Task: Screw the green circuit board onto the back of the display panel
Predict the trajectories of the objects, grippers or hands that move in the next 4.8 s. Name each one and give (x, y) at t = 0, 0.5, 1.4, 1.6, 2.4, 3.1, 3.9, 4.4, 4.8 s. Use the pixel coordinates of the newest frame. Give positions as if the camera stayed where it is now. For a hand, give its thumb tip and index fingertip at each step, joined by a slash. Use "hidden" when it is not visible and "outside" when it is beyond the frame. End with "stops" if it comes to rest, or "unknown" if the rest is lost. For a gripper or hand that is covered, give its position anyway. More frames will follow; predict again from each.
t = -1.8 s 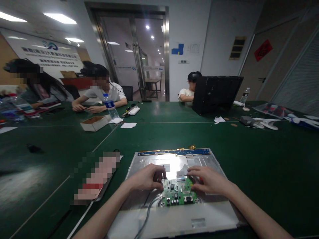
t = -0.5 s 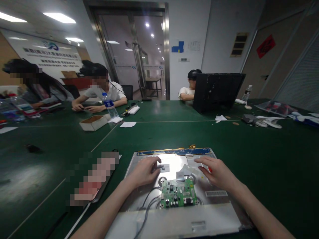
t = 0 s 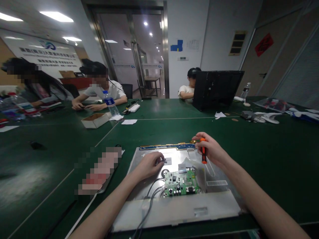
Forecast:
orange and black screwdriver: (204, 155) (200, 161) (189, 163) (189, 163) (189, 162) (174, 148) (170, 150) stops
small screw: (164, 161) (163, 163) (167, 172) (168, 172) (167, 172) (167, 172) (167, 173) (166, 173) hidden
left hand: (162, 163)/(163, 163) (162, 165)/(162, 166) (167, 174)/(166, 175) (166, 175)/(166, 174) (167, 173)/(166, 175) (166, 175)/(166, 174) stops
right hand: (196, 144)/(197, 138) (190, 142)/(187, 143) (187, 151)/(189, 145) (187, 152)/(189, 145) (187, 151)/(190, 144) (178, 136)/(180, 132) (171, 148)/(181, 136) (168, 156)/(173, 141) (168, 156)/(170, 140)

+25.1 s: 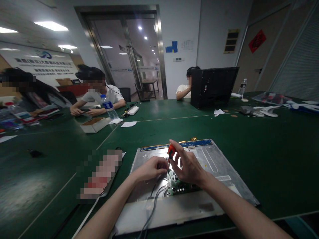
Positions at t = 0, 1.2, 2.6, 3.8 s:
right hand: (172, 162)/(170, 142) (171, 162)/(170, 143) (165, 159)/(167, 150) (162, 154)/(171, 155)

